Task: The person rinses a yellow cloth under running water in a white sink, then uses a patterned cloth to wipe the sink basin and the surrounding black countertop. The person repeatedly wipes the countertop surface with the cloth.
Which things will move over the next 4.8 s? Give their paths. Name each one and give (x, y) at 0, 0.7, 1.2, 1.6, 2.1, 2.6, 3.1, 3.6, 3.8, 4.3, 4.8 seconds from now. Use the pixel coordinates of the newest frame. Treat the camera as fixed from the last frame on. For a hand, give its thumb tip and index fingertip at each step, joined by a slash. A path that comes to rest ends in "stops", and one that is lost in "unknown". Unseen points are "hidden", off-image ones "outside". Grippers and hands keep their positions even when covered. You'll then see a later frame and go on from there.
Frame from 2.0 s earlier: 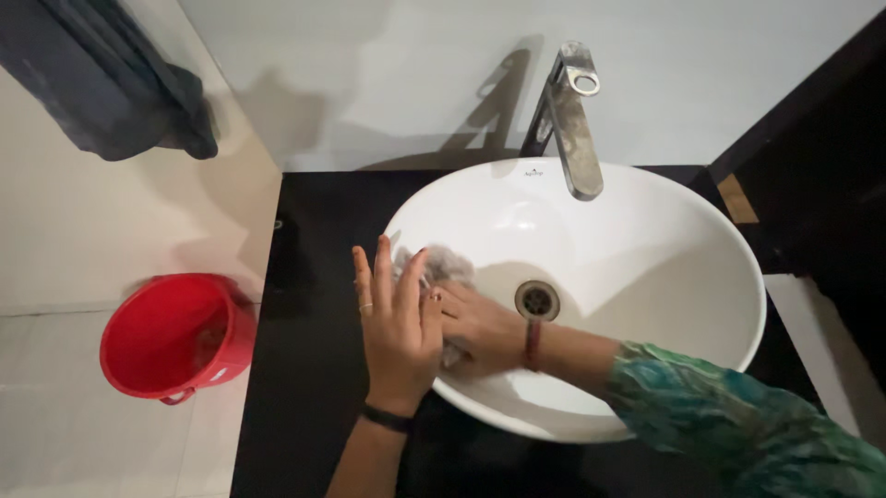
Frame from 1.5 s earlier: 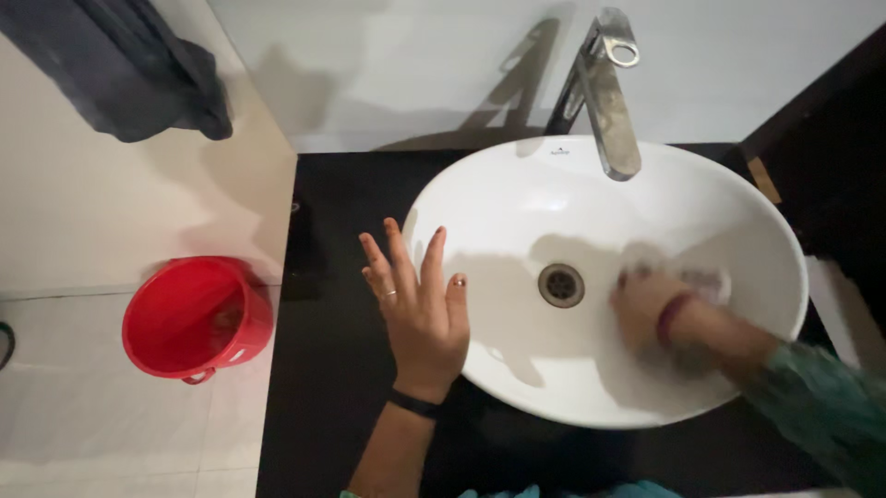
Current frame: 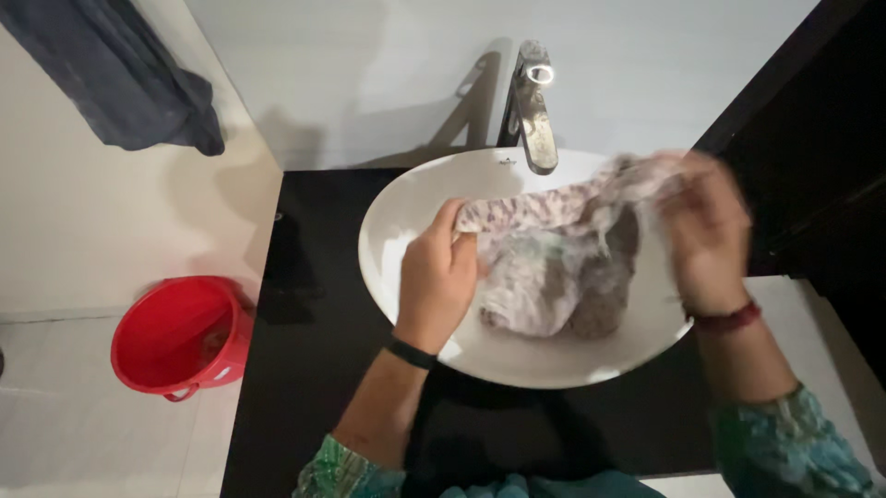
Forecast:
patterned cloth: (565, 252) (430, 247) (533, 329) (464, 273) (542, 279) (571, 270) (490, 270) (437, 246) (487, 195) (503, 355) (593, 282)
left hand: (473, 239)/(479, 204) (453, 289)/(435, 260) (447, 287)/(426, 252) (447, 282)/(421, 247) (489, 329)/(468, 283) (462, 243)/(464, 228) (442, 279)/(434, 259) (425, 276)/(425, 258) (423, 280)/(423, 265) (428, 277)/(419, 250) (431, 281)/(413, 251)
right hand: (652, 213)/(649, 184) (451, 320)/(424, 289) (522, 351)/(517, 339) (439, 299)/(430, 276) (564, 245)/(543, 260) (670, 206)/(640, 182) (543, 308)/(522, 265) (426, 273)/(418, 253) (501, 222)/(483, 197) (476, 347)/(471, 339) (581, 294)/(561, 265)

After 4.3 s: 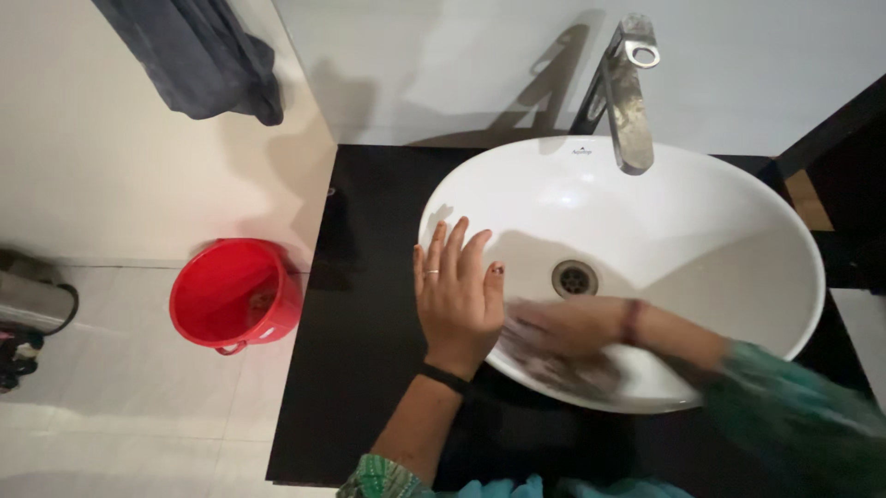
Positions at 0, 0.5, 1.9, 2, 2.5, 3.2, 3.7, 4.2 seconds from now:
patterned cloth: (561, 354) (672, 284) (604, 215) (657, 268) (495, 199) (603, 180) (547, 348) (673, 327)
left hand: (492, 266)/(484, 234) (496, 271)/(477, 236) (487, 272)/(475, 241) (482, 269)/(471, 240) (480, 269)/(471, 242) (483, 270)/(473, 243) (505, 272)/(494, 242) (534, 285)/(511, 251)
right hand: (533, 342)/(526, 331) (657, 297)/(635, 260) (624, 234)/(612, 205) (674, 282)/(662, 255) (532, 218)/(506, 206) (610, 162)/(604, 147) (553, 347)/(538, 323) (677, 318)/(695, 308)

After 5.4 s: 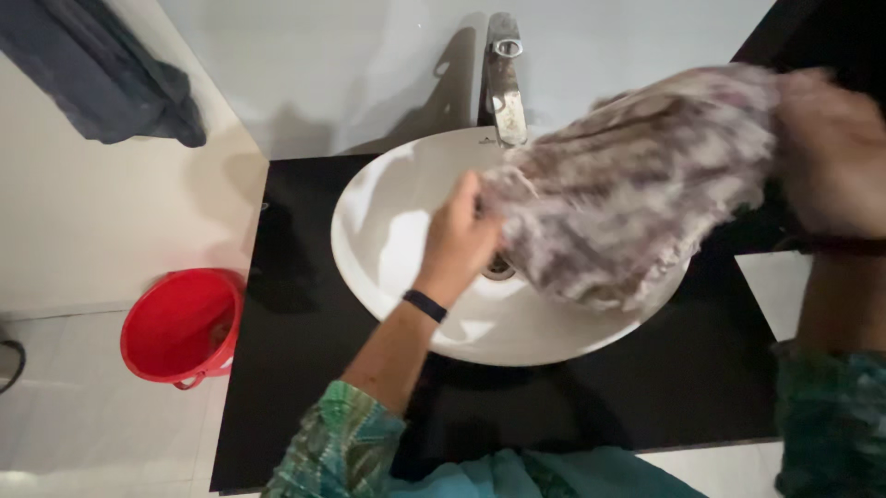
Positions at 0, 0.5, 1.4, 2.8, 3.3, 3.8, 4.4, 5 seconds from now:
patterned cloth: (630, 187) (547, 242) (603, 185) (440, 333) (595, 254) (550, 255) (482, 272) (405, 198)
left hand: (500, 215)/(495, 197) (517, 226)/(547, 217) (454, 213)/(451, 203) (407, 261)/(408, 244) (428, 263)/(416, 248) (425, 272)/(426, 236) (422, 278)/(421, 251) (395, 253)/(372, 219)
right hand: (742, 106)/(724, 117) (553, 283)/(540, 181) (619, 229)/(606, 178) (465, 367)/(432, 343) (596, 266)/(585, 250) (653, 210)/(645, 216) (515, 302)/(493, 268) (402, 244)/(393, 200)

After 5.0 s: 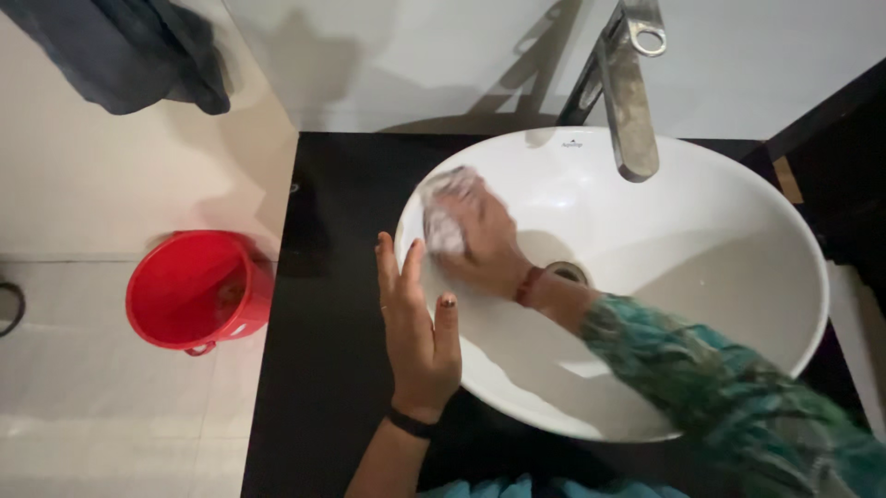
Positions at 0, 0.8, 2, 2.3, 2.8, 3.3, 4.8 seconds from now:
patterned cloth: (450, 210) (513, 191) (720, 191) (649, 371) (667, 420) (516, 405) (421, 397)
left hand: (449, 298)/(419, 247) (438, 302)/(410, 251) (437, 299)/(410, 253) (441, 295)/(414, 250) (449, 291)/(418, 244) (451, 282)/(419, 236) (268, 457)/(258, 418)
right hand: (442, 263)/(437, 212) (500, 223)/(482, 215) (667, 229)/(644, 193) (615, 382)/(621, 349) (613, 407)/(601, 365) (496, 413)/(474, 358) (383, 409)/(401, 362)

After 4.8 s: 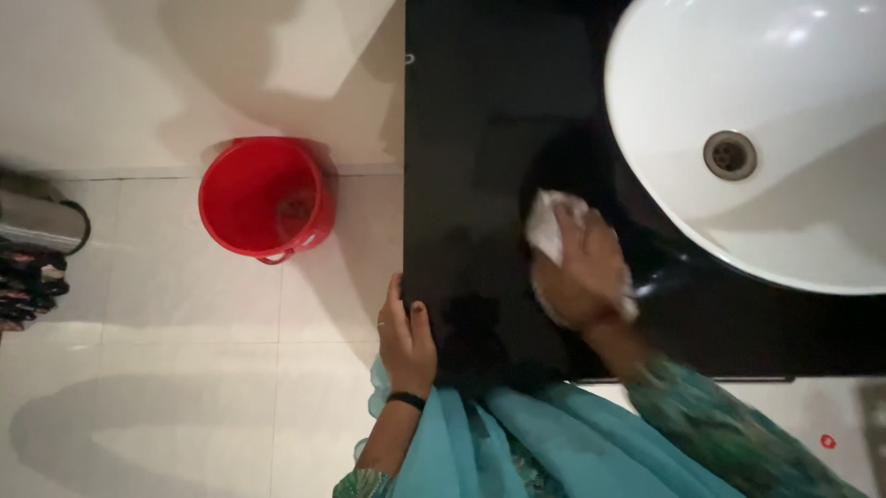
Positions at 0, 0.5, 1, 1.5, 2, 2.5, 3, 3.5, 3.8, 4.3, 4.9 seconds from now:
patterned cloth: (568, 242) (530, 197) (475, 241) (423, 95) (473, 270) (423, 207) (480, 231) (541, 106) (515, 86) (511, 251) (485, 208)
left hand: (417, 303)/(394, 275) (413, 311)/(392, 284) (430, 329)/(402, 305) (437, 319)/(403, 297) (438, 292)/(419, 261) (360, 194)/(348, 175) (413, 264)/(405, 249) (435, 234)/(414, 222) (440, 241)/(421, 225) (413, 232)/(414, 216) (432, 260)/(415, 240)
right hand: (525, 258)/(545, 209) (504, 204)/(505, 171) (473, 241)/(455, 205) (402, 114)/(391, 82) (481, 258)/(453, 234) (482, 193)/(474, 166) (449, 258)/(464, 198) (498, 59)/(522, 39) (449, 76)/(462, 51) (457, 275)/(443, 239) (436, 236)/(429, 189)

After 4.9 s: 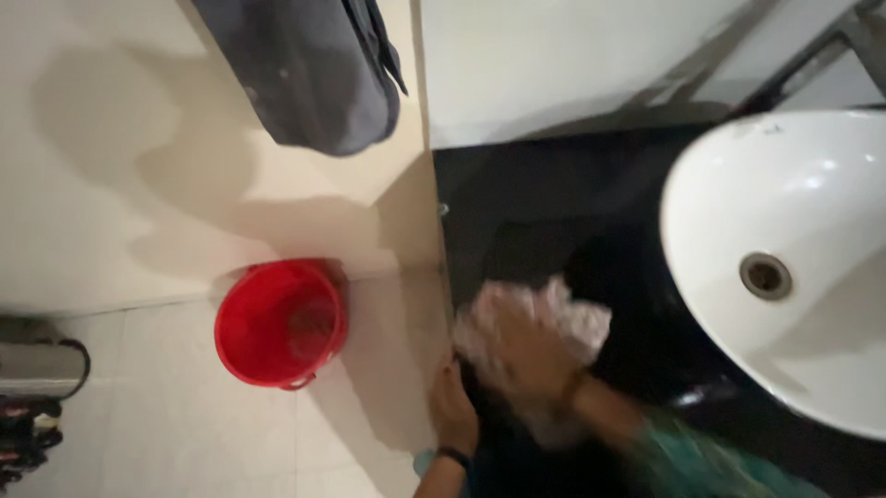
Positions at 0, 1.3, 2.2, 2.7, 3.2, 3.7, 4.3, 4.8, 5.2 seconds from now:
patterned cloth: (533, 339) (562, 225) (588, 245) (520, 260) (593, 452) (573, 324) (481, 221) (583, 256) (617, 177)
left hand: (472, 383)/(450, 359) (488, 419)/(462, 390) (495, 416)/(460, 383) (489, 394)/(460, 365) (445, 407)/(447, 378) (473, 376)/(452, 344) (473, 393)/(458, 364) (462, 343)/(449, 320) (477, 300)/(455, 283)
right hand: (485, 370)/(475, 321) (524, 179)/(556, 160) (558, 198)/(594, 183) (460, 285)/(455, 259) (594, 412)/(573, 365) (531, 352)/(532, 307) (450, 256)/(435, 228) (551, 264)/(579, 238) (587, 150)/(647, 150)

